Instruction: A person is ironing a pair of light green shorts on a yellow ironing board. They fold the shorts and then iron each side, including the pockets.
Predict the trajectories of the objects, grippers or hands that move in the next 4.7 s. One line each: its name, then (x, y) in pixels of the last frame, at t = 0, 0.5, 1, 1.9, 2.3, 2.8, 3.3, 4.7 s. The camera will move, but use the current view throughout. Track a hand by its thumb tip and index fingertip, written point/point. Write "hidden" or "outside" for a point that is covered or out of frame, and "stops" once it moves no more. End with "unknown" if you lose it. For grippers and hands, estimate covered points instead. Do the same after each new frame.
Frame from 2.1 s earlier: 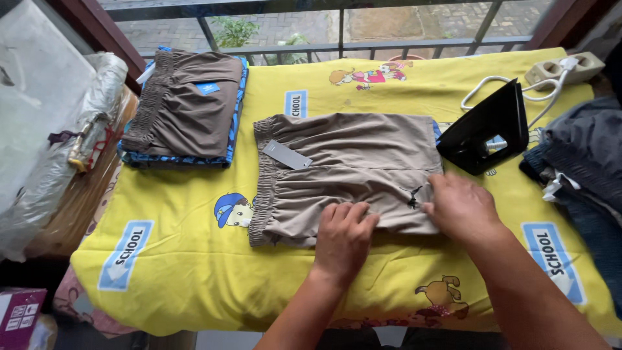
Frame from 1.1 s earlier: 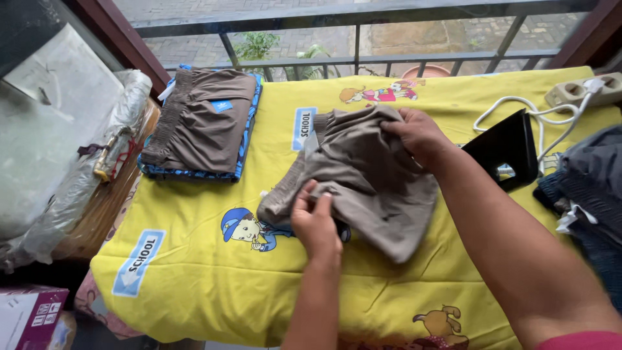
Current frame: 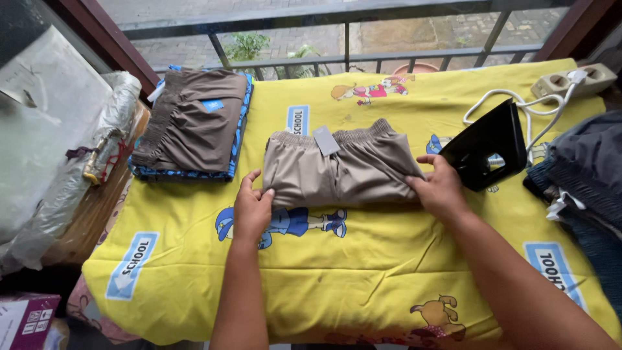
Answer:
light khaki-green shorts with gray tag: (342, 170) (341, 182) (336, 185) (336, 185) (336, 185) (336, 185) (329, 190) (335, 182)
black clothes iron with white cord: (488, 148) (488, 148) (488, 148) (446, 152) (378, 162) (397, 182) (379, 171) (290, 185)
left hand: (273, 192)/(261, 172) (272, 157)/(257, 142) (322, 182)/(298, 157) (351, 198)/(322, 156) (354, 209)/(316, 171) (319, 186)/(295, 167) (263, 208)/(262, 210) (264, 224)/(259, 215)
right hand: (407, 181)/(417, 162) (386, 142)/(393, 129) (340, 175)/(354, 148) (446, 139)/(467, 136) (359, 133)/(385, 130) (380, 150)/(406, 151) (374, 143)/(398, 146) (273, 155)/(295, 153)

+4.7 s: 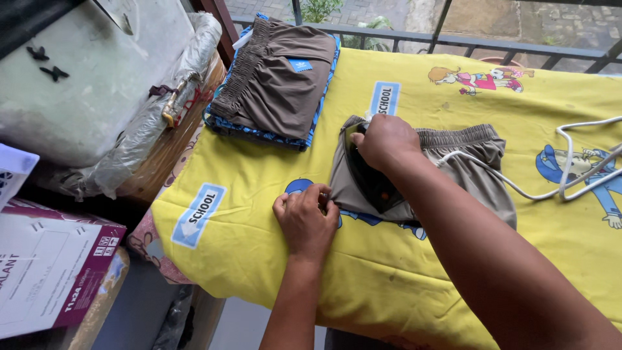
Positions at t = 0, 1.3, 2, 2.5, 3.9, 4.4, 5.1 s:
light khaki-green shorts with gray tag: (423, 177) (427, 177) (427, 177) (427, 177) (408, 168) (471, 161) (452, 182)
black clothes iron with white cord: (369, 170) (363, 178) (488, 216) (508, 187) outside stops
left hand: (330, 204)/(328, 194) (349, 208)/(346, 172) (372, 205)/(347, 176) (436, 232)/(405, 171) (475, 160)/(420, 137) (436, 132)/(481, 134) (437, 187)/(419, 147)
right hand: (355, 134)/(377, 135) (346, 138)/(358, 141) (470, 187)/(497, 184) (491, 148)/(522, 148) (437, 177)/(429, 176) (560, 141)/(520, 133) (450, 178)/(468, 149)

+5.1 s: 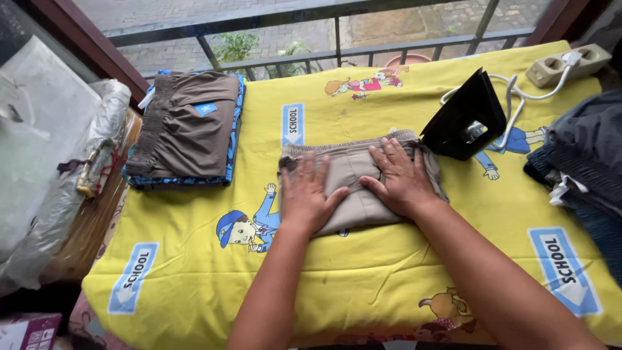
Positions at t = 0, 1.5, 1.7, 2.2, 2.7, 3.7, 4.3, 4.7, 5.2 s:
black clothes iron with white cord: (466, 120) (466, 120) (466, 120) (468, 120) (387, 184) (341, 188) (308, 217) (363, 182) (435, 184)
left hand: (349, 190)/(328, 159) (338, 174)/(328, 152) (357, 202)/(339, 171) (357, 206)/(328, 168) (340, 197)/(318, 170) (294, 184)/(279, 161) (234, 211)/(228, 186) (343, 208)/(319, 175) (349, 215)/(325, 177)
right hand: (361, 178)/(371, 150) (389, 144)/(389, 133) (411, 153)/(421, 142) (477, 121)/(496, 131) (372, 159)/(393, 155) (323, 170)/(344, 159) (297, 217)/(308, 200) (341, 188)/(355, 177) (418, 167)/(445, 165)

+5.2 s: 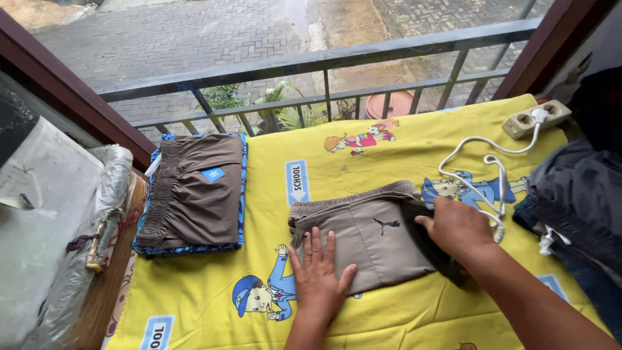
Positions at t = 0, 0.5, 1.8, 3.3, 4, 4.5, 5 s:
light khaki-green shorts with gray tag: (367, 241) (367, 241) (351, 233) (220, 189) (203, 192) stops
black clothes iron with white cord: (435, 238) (473, 169) (478, 186) stops
left hand: (356, 266)/(331, 232) (358, 266)/(342, 236) (325, 233)/(345, 218) (196, 235)/(176, 237) (225, 218)/(184, 211) (232, 216)/(187, 209) (217, 202)/(170, 201)
right hand: (417, 219)/(440, 215) (479, 168)/(493, 167) (395, 204)/(378, 203) (230, 130)/(217, 130) (189, 162)/(189, 142) (219, 170)/(194, 157) (214, 156)/(208, 151)

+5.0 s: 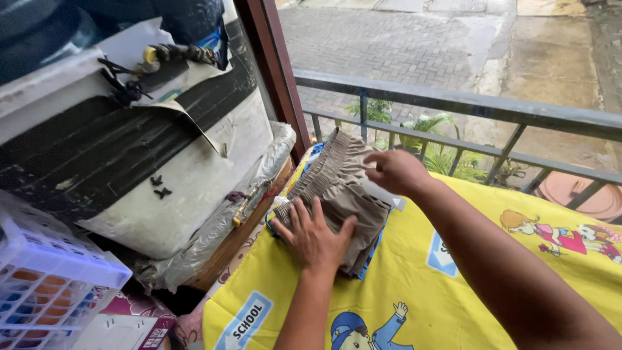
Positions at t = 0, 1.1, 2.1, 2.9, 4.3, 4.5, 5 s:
light khaki-green shorts with gray tag: (342, 199) (363, 227) stops
left hand: (356, 220)/(315, 198) (347, 224)/(311, 188) (449, 324)/(417, 285) outside outside outside outside
right hand: (368, 172)/(363, 164) (328, 181)/(339, 163) (450, 319)/(458, 286) outside outside outside outside

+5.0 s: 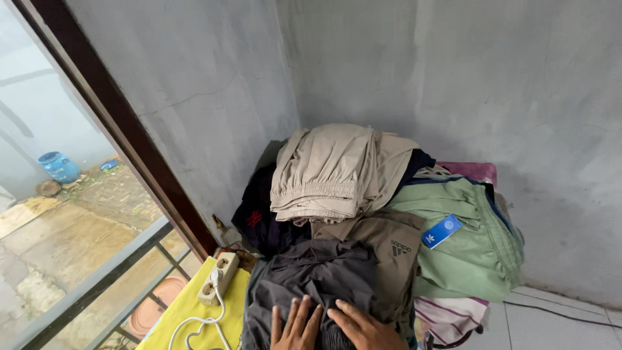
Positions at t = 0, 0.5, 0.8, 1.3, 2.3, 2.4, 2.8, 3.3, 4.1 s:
dark gray shorts: (313, 290) (316, 292) (317, 303) (317, 334) outside outside outside outside outside
left hand: (337, 334)/(323, 303) outside/(301, 320) outside/(290, 341) outside outside outside outside outside outside
right hand: outside/(327, 308) (347, 348)/(330, 319) outside/(325, 335) outside outside outside outside outside outside

